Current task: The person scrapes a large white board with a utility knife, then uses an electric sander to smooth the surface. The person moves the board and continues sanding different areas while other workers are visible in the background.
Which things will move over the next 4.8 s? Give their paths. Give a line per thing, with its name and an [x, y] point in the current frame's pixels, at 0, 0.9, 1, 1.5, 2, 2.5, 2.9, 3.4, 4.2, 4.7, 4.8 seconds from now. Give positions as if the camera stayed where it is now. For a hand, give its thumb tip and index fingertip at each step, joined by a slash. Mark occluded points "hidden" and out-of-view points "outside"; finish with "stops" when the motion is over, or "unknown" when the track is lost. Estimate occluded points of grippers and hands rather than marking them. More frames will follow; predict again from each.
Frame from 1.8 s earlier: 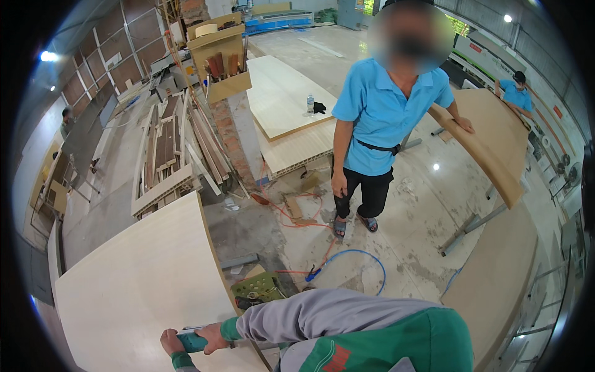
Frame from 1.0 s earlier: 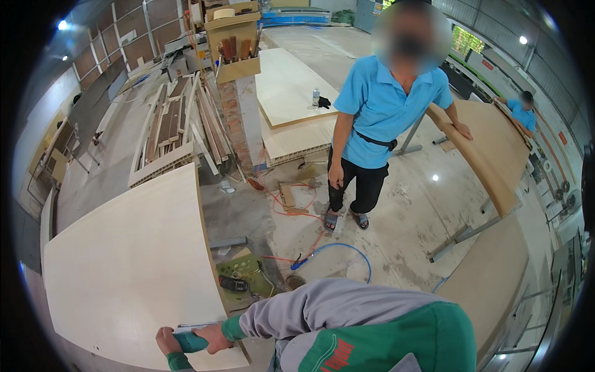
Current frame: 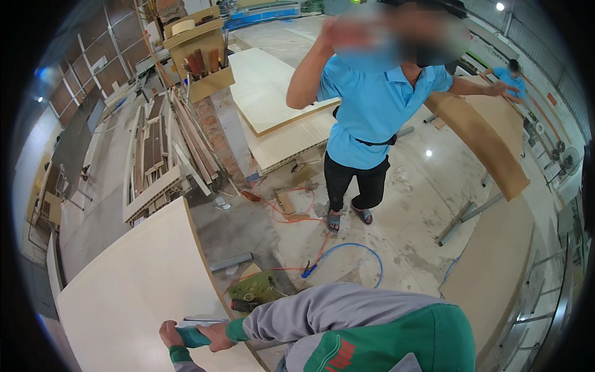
teal electric sander: [192, 336] outside outside [216, 364] outside outside outside outside outside outside outside
left hand: [170, 323]/[175, 324] [187, 362]/[187, 359] [187, 370]/[189, 366] [184, 351]/[187, 347] outside [202, 363]/[204, 358] outside [155, 358]/[155, 355] outside [139, 357]/[142, 352] outside/[164, 368]
right hand: [214, 347]/[199, 323] outside/[211, 367] outside [233, 371]/[226, 362] outside outside outside outside outside outside outside

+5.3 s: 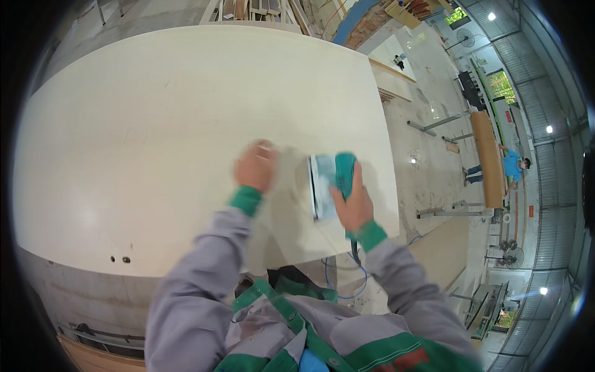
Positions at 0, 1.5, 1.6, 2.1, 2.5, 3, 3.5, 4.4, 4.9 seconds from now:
teal electric sander: [333, 182] [344, 205] [336, 245] [305, 55] [274, 38] [233, 143] [243, 178] [256, 78] [253, 259]
left hand: [271, 151]/[263, 145] [183, 126]/[169, 114] [185, 129]/[171, 115] [180, 133]/[166, 117] [180, 135]/[166, 117] [187, 125]/[176, 109] [137, 139]/[126, 124] [132, 136]/[122, 120] [135, 131]/[125, 116]
right hand: [334, 189]/[361, 163] [346, 210]/[371, 185] [335, 263]/[363, 237] [303, 44]/[323, 30] [266, 12]/[283, 1] [237, 155]/[256, 115] [245, 197]/[274, 157] [246, 46]/[266, 24] [251, 288]/[280, 252]

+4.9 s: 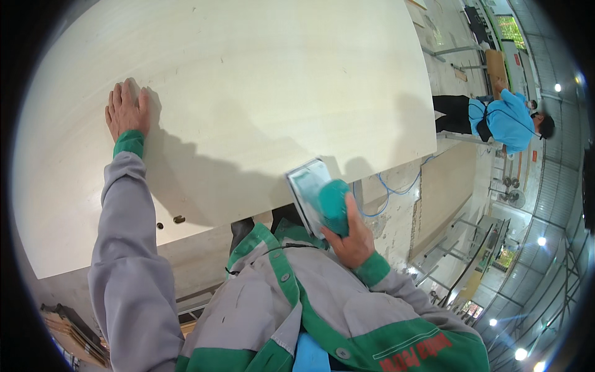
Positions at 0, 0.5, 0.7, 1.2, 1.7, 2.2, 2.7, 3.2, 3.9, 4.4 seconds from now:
teal electric sander: [323, 199] outside outside [266, 43] [349, 147] outside [320, 45] [415, 87] [392, 127] outside
left hand: [142, 91]/[124, 80] [138, 109]/[120, 97] [136, 113]/[121, 99] [133, 109]/[118, 97] [270, 115]/[239, 89] [278, 112]/[262, 90] [259, 108]/[247, 87] [257, 103]/[247, 82] [258, 109]/[249, 88] [265, 111]/[255, 91]
right hand: [323, 229]/[351, 188] outside outside [272, 54]/[279, 10] [354, 171]/[372, 130] outside [327, 60]/[325, 21] [420, 91]/[434, 70] [400, 148]/[404, 112] outside

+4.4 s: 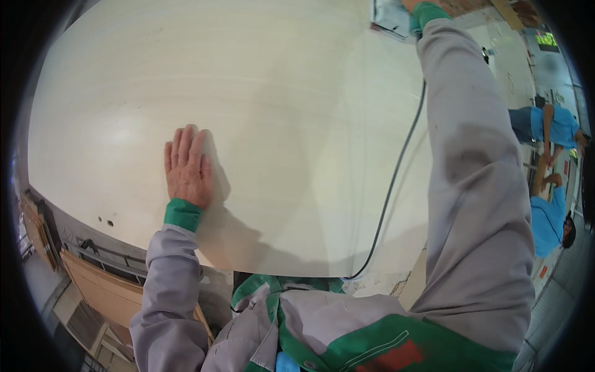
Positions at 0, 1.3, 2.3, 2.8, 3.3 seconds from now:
teal electric sander: [393, 17] [374, 259] [247, 262] [130, 249] [82, 166]
left hand: [204, 158]/[200, 131] [208, 288]/[198, 279] [299, 282]/[280, 265] [103, 234]/[111, 234] [61, 132]/[73, 137]
right hand: outside [377, 271]/[412, 249] [267, 279]/[266, 246] [140, 252]/[126, 225] [82, 169]/[81, 139]

